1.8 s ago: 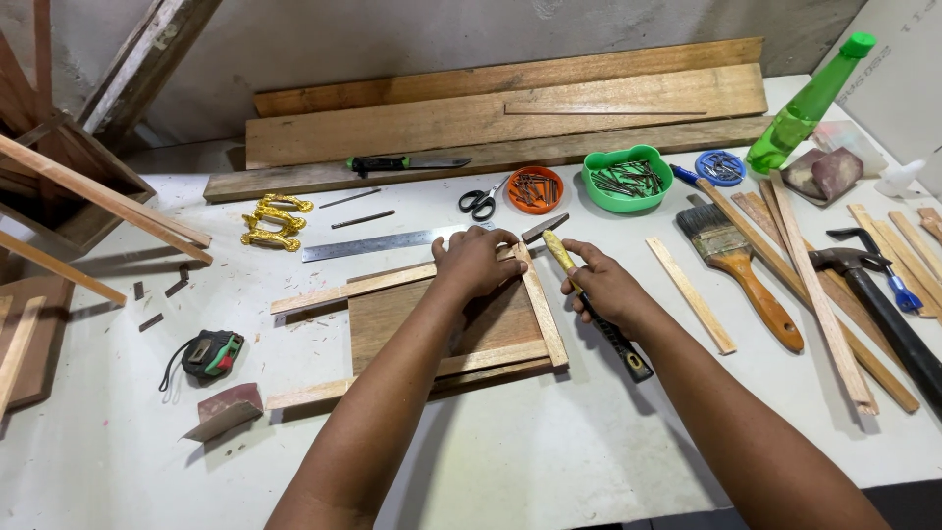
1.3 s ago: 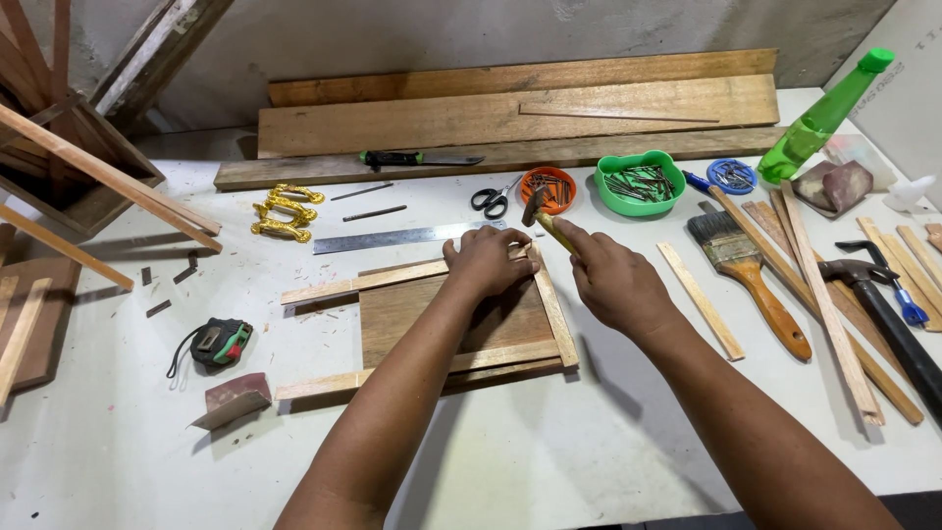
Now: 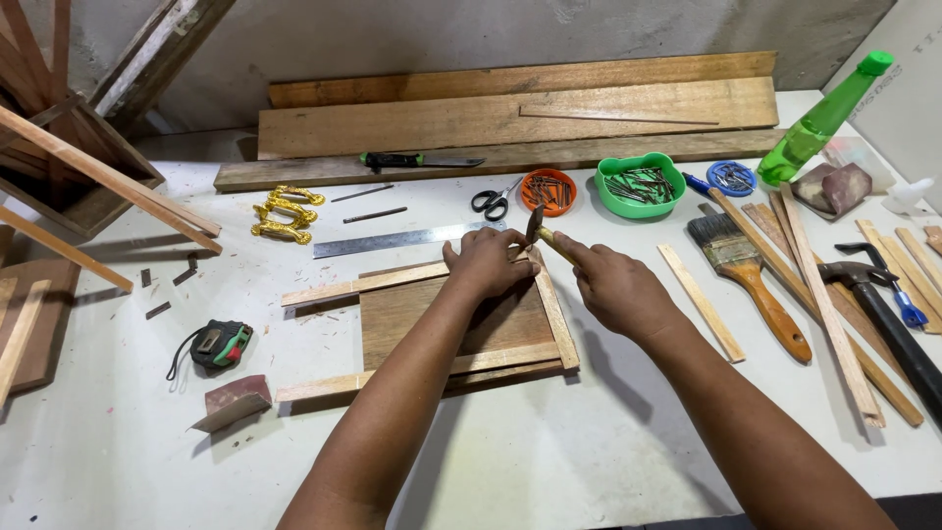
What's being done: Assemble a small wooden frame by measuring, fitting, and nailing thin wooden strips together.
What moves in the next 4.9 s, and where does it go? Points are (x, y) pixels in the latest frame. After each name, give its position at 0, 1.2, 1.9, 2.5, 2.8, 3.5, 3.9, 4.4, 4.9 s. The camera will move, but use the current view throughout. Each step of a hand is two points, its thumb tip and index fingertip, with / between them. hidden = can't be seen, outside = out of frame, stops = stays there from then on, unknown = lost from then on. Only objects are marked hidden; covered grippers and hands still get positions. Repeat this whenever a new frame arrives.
small hammer with yellow and black handle: (580, 261) (580, 259) (589, 238) (583, 251) (580, 260) (575, 257) (534, 235) (509, 237) (627, 292)
frame of thin light wooden strips: (427, 271) (427, 270) (428, 268) (428, 267) (427, 266) (445, 261) stops
left hand: (539, 273)/(525, 244) (538, 272)/(526, 244) (541, 269)/(528, 243) (540, 271)/(528, 241) (538, 269)/(527, 240) (543, 245)/(532, 208) (475, 212)/(463, 194) (443, 226)/(434, 203) (577, 238)/(580, 223)
right hand: (579, 271)/(557, 233) (582, 268)/(558, 229) (581, 248)/(565, 203) (581, 262)/(563, 219) (576, 269)/(564, 226) (566, 257)/(565, 236) (519, 237)/(517, 214) (494, 241)/(487, 219) (609, 287)/(618, 260)

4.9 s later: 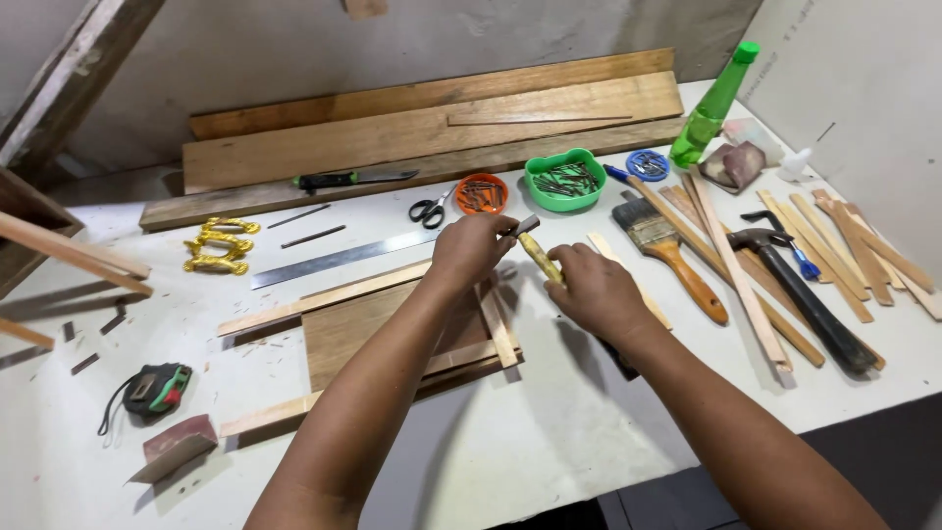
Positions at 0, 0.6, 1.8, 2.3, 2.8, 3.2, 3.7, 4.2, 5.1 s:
frame of thin light wooden strips: (391, 280) (391, 280) (369, 276) (369, 277) (378, 268) (375, 271) (371, 269) (352, 248) (349, 233)
brown rectangular wooden board: (391, 330) (391, 330) (391, 330) (391, 330) (391, 330) (391, 330) (391, 330) (359, 293) (361, 277)
left hand: (514, 242)/(516, 227) (528, 238)/(535, 235) (440, 260)/(436, 257) (439, 255)/(435, 258) (494, 322)/(478, 303) (508, 359)/(490, 334) (499, 362)/(483, 330) (466, 341)/(453, 310) (458, 325)/(445, 304)
right hand: (549, 286)/(554, 259) (557, 285)/(564, 261) (483, 287)/(492, 262) (486, 282)/(492, 259) (511, 299)/(509, 279) (518, 324)/(511, 302) (511, 319)/(503, 295) (479, 304)/(476, 284) (478, 300)/(474, 290)

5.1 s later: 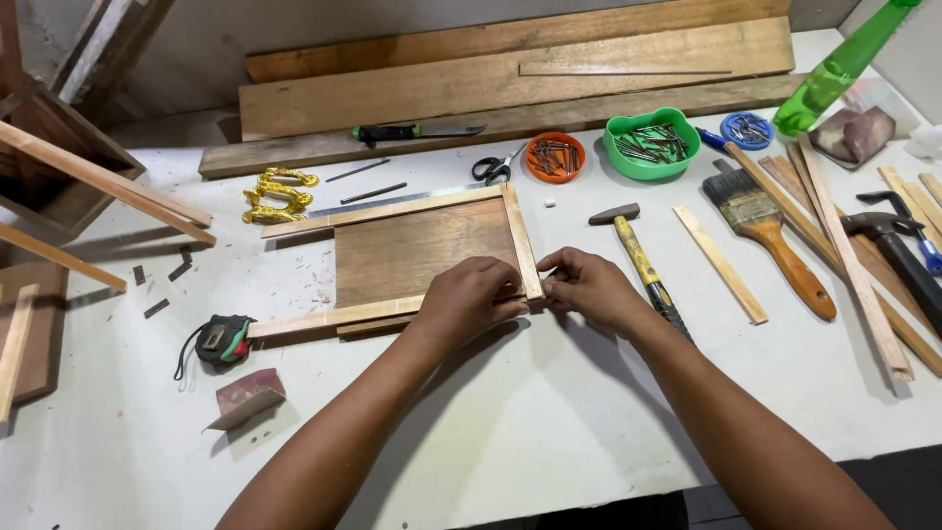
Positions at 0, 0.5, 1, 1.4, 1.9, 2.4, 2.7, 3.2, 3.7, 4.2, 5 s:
left hand: (524, 311)/(511, 287) (529, 301)/(511, 288) (530, 301)/(516, 290) (532, 299)/(518, 290) (534, 300)/(518, 291) (532, 298)/(518, 288) (532, 298)/(518, 290) (544, 301)/(528, 281) (628, 281)/(625, 259) (725, 227)/(722, 208) (726, 122)/(719, 122)
right hand: (544, 284)/(539, 273) (540, 288)/(536, 276) (537, 303)/(539, 272) (537, 300)/(539, 272) (540, 297)/(541, 282) (539, 295)/(541, 290) (538, 298)/(542, 291) (557, 295)/(561, 280) (635, 281)/(641, 263) (729, 229)/(735, 216) (756, 132)/(739, 123)

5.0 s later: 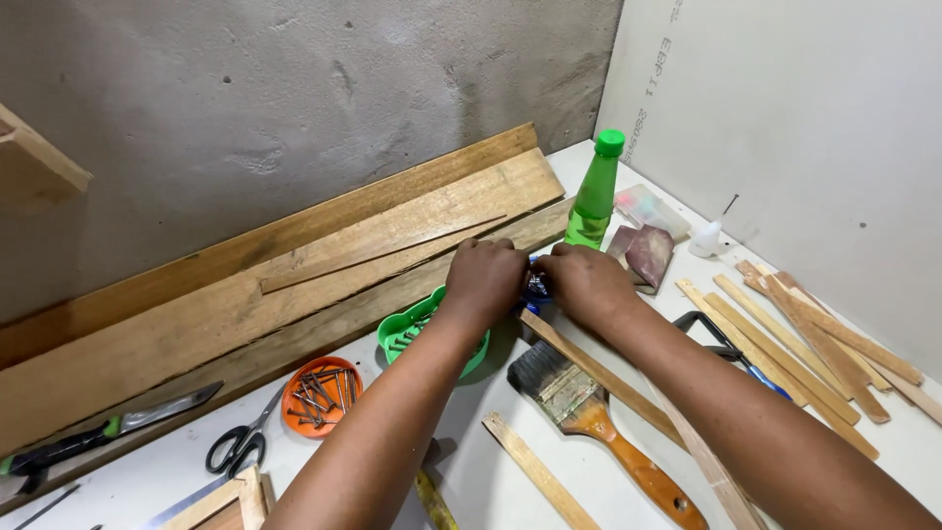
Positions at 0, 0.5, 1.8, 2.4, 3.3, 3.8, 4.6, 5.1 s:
left hand: (521, 274)/(515, 272) (510, 275)/(510, 272) (535, 265)/(531, 258) (536, 271)/(534, 265) outside/(363, 521) outside outside outside
right hand: (553, 280)/(534, 271) (551, 269)/(529, 264) (547, 261)/(545, 264) (542, 273)/(544, 291) outside/(385, 518) outside outside outside

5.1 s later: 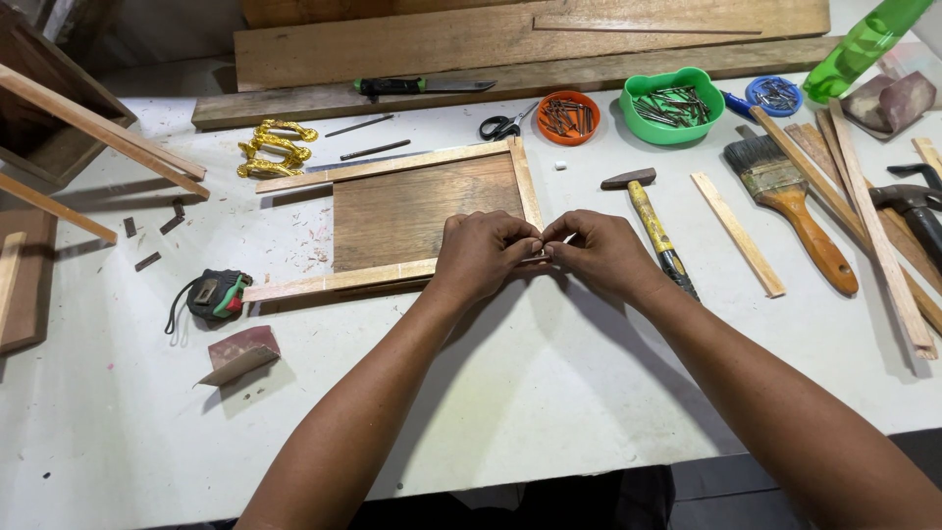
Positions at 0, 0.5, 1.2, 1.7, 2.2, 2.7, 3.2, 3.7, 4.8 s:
small hammer with yellow and black handle: (659, 240) (659, 240) (659, 240) (659, 240) (732, 251) (687, 249) (622, 282) (631, 283) (660, 281)
left hand: (540, 244)/(535, 246) (547, 255)/(535, 248) (543, 246)/(539, 234) (629, 238)/(634, 221) (634, 224)/(637, 214) (597, 208)/(600, 178) (550, 275)/(531, 225) (552, 273)/(534, 237) (555, 279)/(533, 234)
right hand: (547, 251)/(548, 242) (545, 254)/(549, 242) (561, 249)/(561, 237) (639, 244)/(647, 231) (648, 248)/(658, 220) (621, 231)/(617, 190) (585, 247)/(581, 220) (594, 252)/(585, 225) (614, 254)/(596, 229)

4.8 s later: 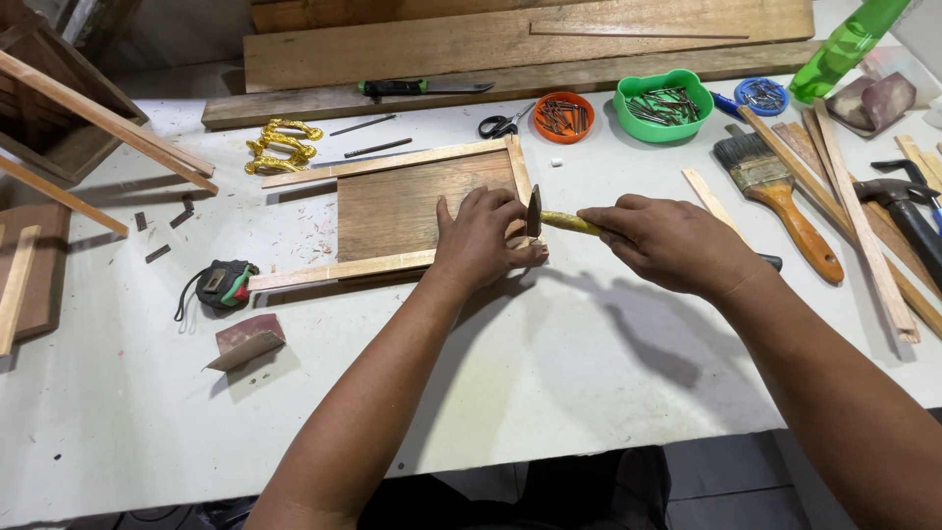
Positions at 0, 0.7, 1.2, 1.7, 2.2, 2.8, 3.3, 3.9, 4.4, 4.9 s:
small hammer with yellow and black handle: (636, 236) (630, 225) (629, 228) (629, 229) (629, 227) (639, 251) (655, 239) (656, 225) (667, 230) (667, 230)
left hand: (549, 263)/(528, 221) (548, 265)/(531, 222) (548, 266)/(531, 219) (549, 265)/(530, 219) (547, 259)/(532, 222) (590, 232)/(595, 194) (635, 233)/(637, 196) (616, 239)/(619, 197) (486, 253)/(482, 219) (465, 252)/(466, 245)
right hand: (604, 236)/(587, 213) (606, 221)/(585, 196) (604, 230)/(582, 204) (604, 228)/(586, 206) (608, 225)/(599, 204) (614, 232)/(626, 215) (648, 221)/(660, 201) (626, 219)/(634, 186) (508, 228)/(512, 206) (512, 214)/(526, 196)

